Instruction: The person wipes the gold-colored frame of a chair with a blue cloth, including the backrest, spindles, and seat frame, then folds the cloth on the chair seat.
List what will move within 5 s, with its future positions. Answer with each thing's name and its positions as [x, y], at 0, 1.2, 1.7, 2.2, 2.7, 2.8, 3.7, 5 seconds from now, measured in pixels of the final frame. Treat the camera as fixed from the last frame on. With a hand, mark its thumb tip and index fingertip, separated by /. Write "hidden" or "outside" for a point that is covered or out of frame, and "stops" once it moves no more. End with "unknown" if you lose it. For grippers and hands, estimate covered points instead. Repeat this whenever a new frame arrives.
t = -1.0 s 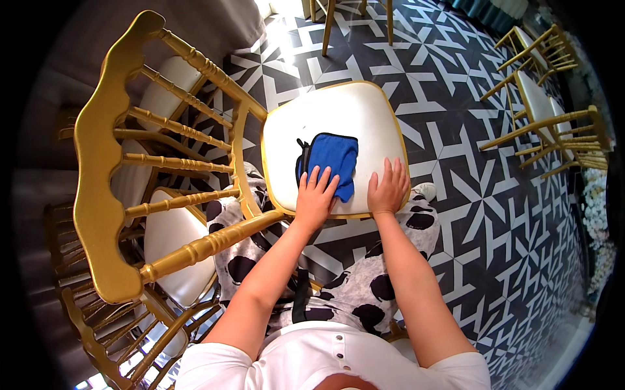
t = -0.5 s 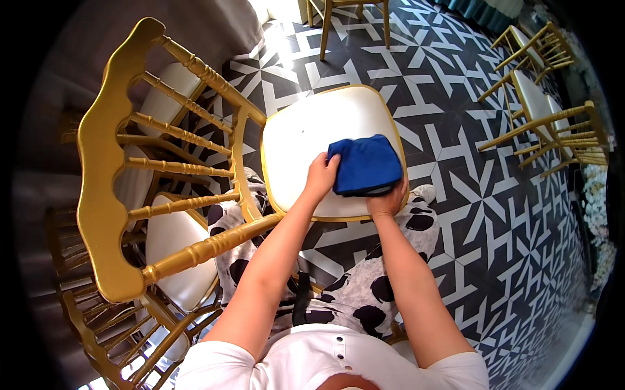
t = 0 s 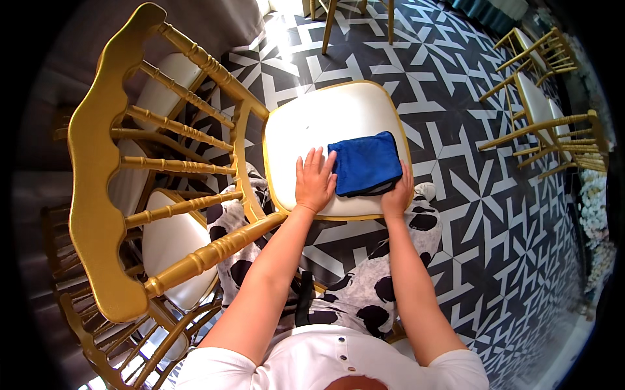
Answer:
blue cloth with black trim: [365, 164] [375, 168] [389, 140] [376, 127] [342, 131] [360, 117] [336, 141] [349, 152]
right hand: [388, 176]/[396, 163] [363, 175]/[375, 159] [382, 144]/[386, 130] [369, 137]/[369, 122] [339, 143]/[333, 129] [355, 127]/[353, 112] [331, 156]/[328, 142] [345, 166]/[344, 150]

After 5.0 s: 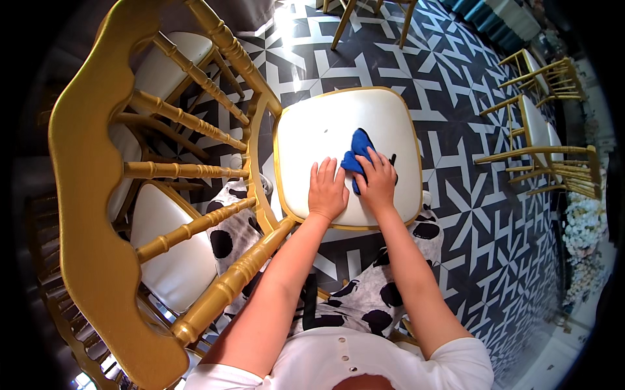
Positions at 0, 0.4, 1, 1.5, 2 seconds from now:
blue cloth with black trim: [363, 159] [355, 166] [319, 135] [310, 116] [297, 117]
left hand: [343, 185]/[342, 168] [326, 169]/[323, 155] [326, 169]/[289, 157] [320, 171]/[305, 156] [320, 174]/[308, 159]
right hand: [358, 173]/[358, 157] [354, 187]/[350, 170] [319, 147]/[308, 129] [306, 122]/[303, 108] [294, 123]/[292, 111]

